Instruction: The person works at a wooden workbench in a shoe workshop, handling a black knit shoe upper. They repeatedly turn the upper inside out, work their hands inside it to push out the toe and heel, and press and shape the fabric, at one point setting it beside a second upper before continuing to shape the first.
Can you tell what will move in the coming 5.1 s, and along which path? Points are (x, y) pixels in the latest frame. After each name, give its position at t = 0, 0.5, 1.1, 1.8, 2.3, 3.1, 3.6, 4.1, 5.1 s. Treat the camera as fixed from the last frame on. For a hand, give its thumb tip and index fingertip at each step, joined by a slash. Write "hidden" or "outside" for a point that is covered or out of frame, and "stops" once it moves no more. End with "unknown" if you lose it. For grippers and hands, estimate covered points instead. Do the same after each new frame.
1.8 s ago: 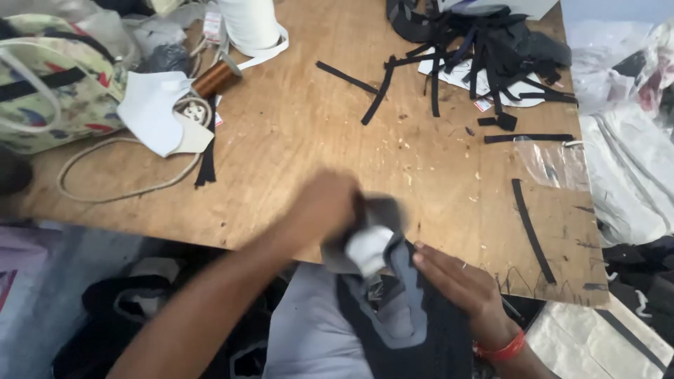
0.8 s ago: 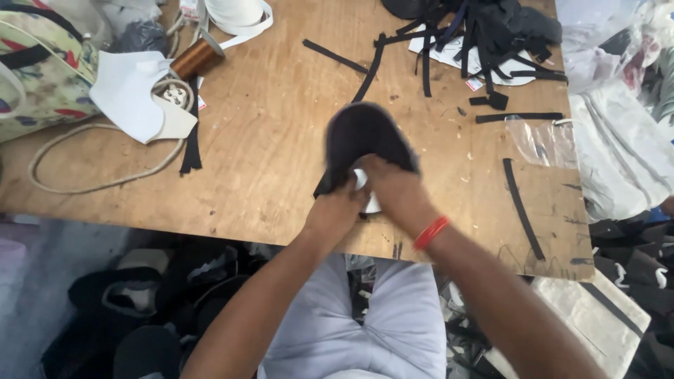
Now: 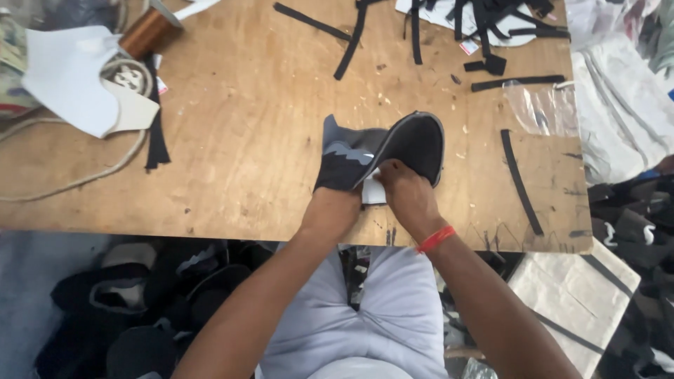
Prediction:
black knit shoe upper with grey trim: (383, 156) (366, 141) (370, 160) (377, 182) (346, 144) (352, 161) (358, 158) (371, 195) (368, 172)
left hand: (353, 204)/(352, 199) (376, 198)/(370, 169) (377, 195)/(372, 179) (382, 212)/(385, 182) (351, 168)/(359, 159) (343, 207)/(347, 186) (349, 191)/(352, 180) (354, 216)/(364, 193) (387, 259)/(390, 256)
right hand: (380, 176)/(384, 175) (374, 168)/(373, 167) (370, 175)/(367, 183) (375, 199)/(373, 166) (383, 211)/(367, 178) (376, 205)/(359, 174) (376, 202)/(367, 177) (382, 229)/(373, 189) (331, 219)/(338, 184)

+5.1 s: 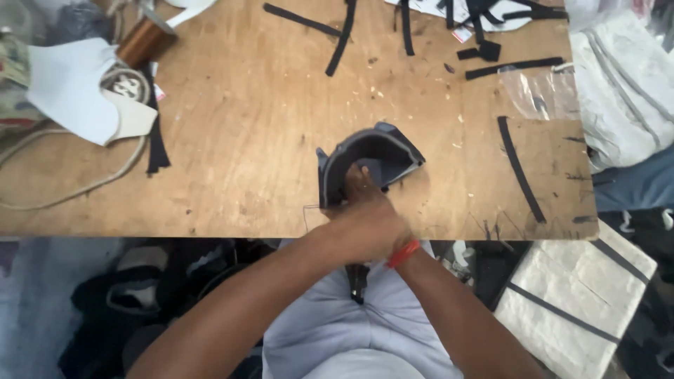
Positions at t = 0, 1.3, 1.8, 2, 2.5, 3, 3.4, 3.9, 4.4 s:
black knit shoe upper with grey trim: (366, 161) (317, 169) (326, 165) (317, 167) (322, 169) (327, 177) (330, 180) (306, 166) (354, 142)
left hand: (388, 247)/(391, 244) (335, 170)/(339, 156) (347, 169)/(345, 173) (339, 169)/(341, 165) (327, 191)/(330, 175) (335, 223)/(329, 187) (351, 249)/(340, 222) (341, 197)/(316, 161) (326, 182)/(334, 170)
right hand: (332, 210)/(338, 175) (361, 185)/(351, 169) (358, 194)/(360, 189) (360, 182)/(357, 179) (350, 200)/(345, 178) (340, 229)/(339, 186) (333, 210)/(328, 191) (353, 159)/(345, 145) (359, 173)/(349, 157)

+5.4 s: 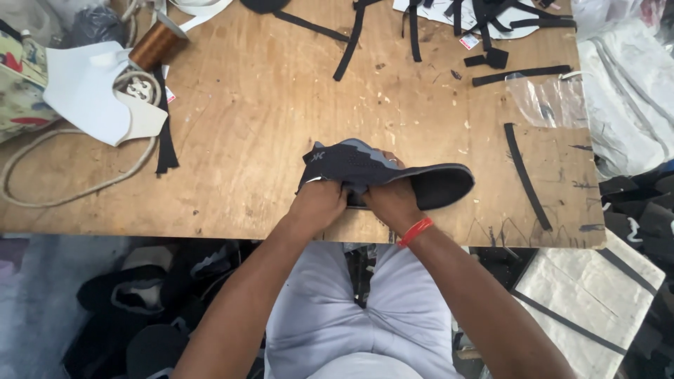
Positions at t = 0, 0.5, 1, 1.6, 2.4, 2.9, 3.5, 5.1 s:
black knit shoe upper with grey trim: (377, 173) (382, 170) (378, 175) (375, 175) (386, 164) (378, 174) (359, 182) hidden
black knit shoe upper with grey trim: (264, 4) (264, 4) (264, 4) (264, 4) (264, 4) (264, 4) (264, 4) (381, 81)
left hand: (346, 192)/(337, 191) (348, 213)/(350, 190) (346, 211)/(354, 187) (365, 226)/(353, 191) (373, 245)/(363, 191) (378, 254)/(372, 217) (369, 279)/(359, 253) (387, 143)/(369, 133)
right hand: (359, 184)/(360, 158) (373, 175)/(367, 155) (380, 184)/(370, 167) (377, 188)/(367, 169) (391, 177)/(389, 165) (360, 211)/(351, 195) (344, 231)/(333, 206) unknown

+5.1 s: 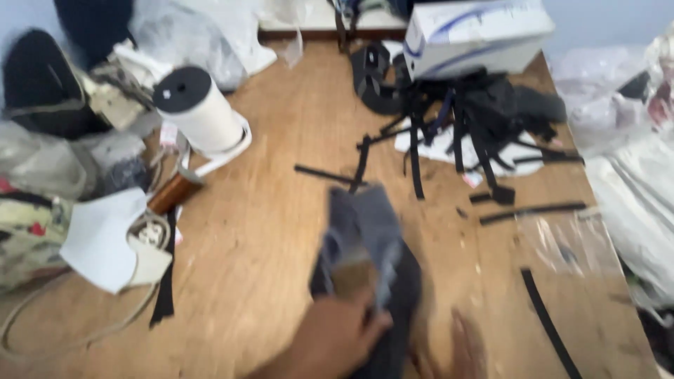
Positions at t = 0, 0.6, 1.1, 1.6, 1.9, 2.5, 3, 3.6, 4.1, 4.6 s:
black knit shoe upper with grey trim: (366, 279) outside outside outside outside (325, 313) (325, 277) (375, 295) (340, 259) (379, 259)
left hand: (385, 316)/(367, 297) (334, 358)/(353, 310) (355, 350)/(404, 343) (470, 351)/(487, 342) (365, 371)/(382, 353) outside/(367, 358) (334, 311)/(337, 281) (364, 318)/(373, 295) (383, 322)/(371, 290) (378, 319)/(366, 285)

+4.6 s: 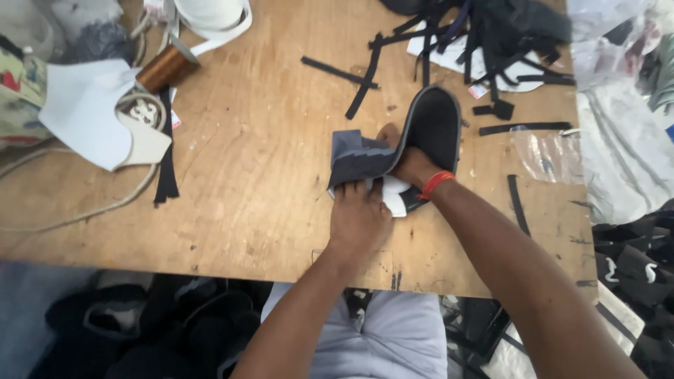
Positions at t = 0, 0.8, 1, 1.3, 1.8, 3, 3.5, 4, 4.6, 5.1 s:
black knit shoe upper with grey trim: (395, 153) (382, 190) (390, 184) (411, 176) (362, 183) (365, 194) (369, 188) (372, 178) (331, 194) (335, 187)
left hand: (386, 206)/(376, 178) (385, 205)/(389, 183) (390, 217)/(387, 188) (377, 206)/(380, 199) (344, 227)/(351, 212) (367, 216)/(370, 189) (347, 239)/(355, 228) (366, 222)/(368, 220) (333, 208)/(344, 181) (348, 193)/(359, 174)
right hand: (375, 159)/(382, 147) (386, 206)/(381, 181) (382, 205)/(379, 192) (385, 226)/(381, 218) (378, 212)/(369, 182) (376, 217)/(367, 187) (393, 200)/(379, 188) (343, 230)/(350, 184) (361, 207)/(356, 189) (379, 205)/(371, 193)

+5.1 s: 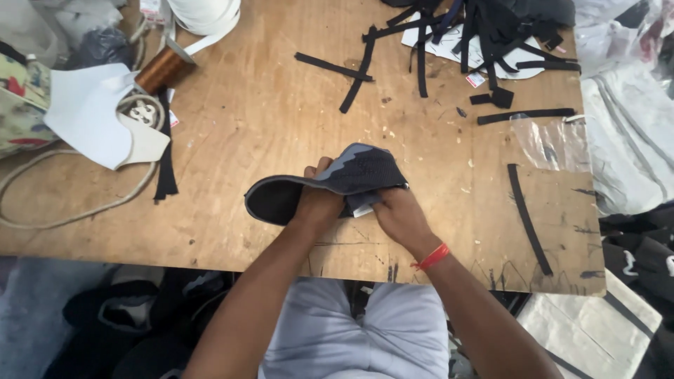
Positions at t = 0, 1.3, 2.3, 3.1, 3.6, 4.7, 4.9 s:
black knit shoe upper with grey trim: (332, 184) (346, 184) (351, 153) (375, 183) stops
left hand: (345, 190)/(356, 171) (339, 202)/(342, 171) (355, 195)/(339, 162) (335, 193)/(340, 170) (336, 200)/(343, 182) (353, 217)/(346, 184) (363, 237)/(349, 192)
right hand: (376, 202)/(368, 190) (350, 239)/(354, 198) (372, 195)/(364, 191) (364, 191)/(356, 169) (361, 173)/(357, 157) (374, 191)/(360, 174) (374, 196)/(363, 179)

